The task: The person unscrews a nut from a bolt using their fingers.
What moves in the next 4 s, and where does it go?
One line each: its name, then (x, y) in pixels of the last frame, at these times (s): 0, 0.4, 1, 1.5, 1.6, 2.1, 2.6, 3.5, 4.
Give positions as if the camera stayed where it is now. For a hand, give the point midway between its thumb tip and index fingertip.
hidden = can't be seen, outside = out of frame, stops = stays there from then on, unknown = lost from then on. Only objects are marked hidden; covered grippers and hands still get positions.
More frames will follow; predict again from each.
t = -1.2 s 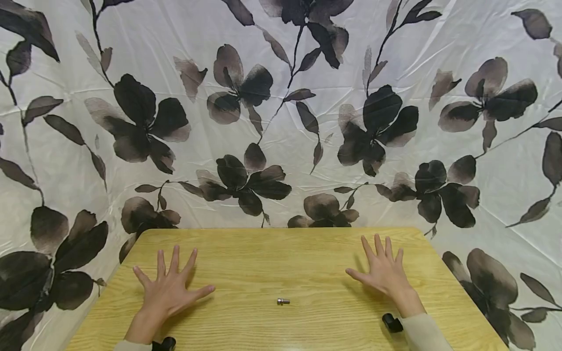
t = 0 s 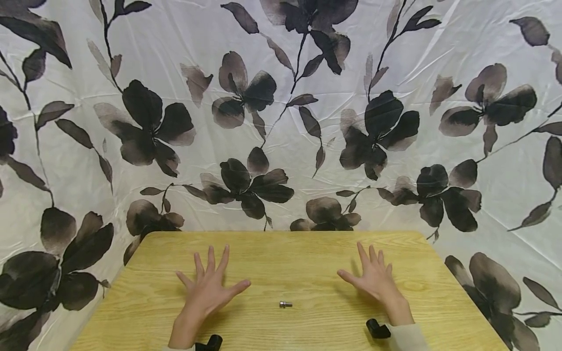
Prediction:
left hand: (230, 260) (240, 263) (253, 271) (262, 278) (263, 278) (268, 288) (274, 297) (276, 303) (275, 294)
right hand: (340, 255) (330, 258) (319, 259) (306, 267) (302, 268) (291, 275) (283, 288) (279, 304) (280, 294)

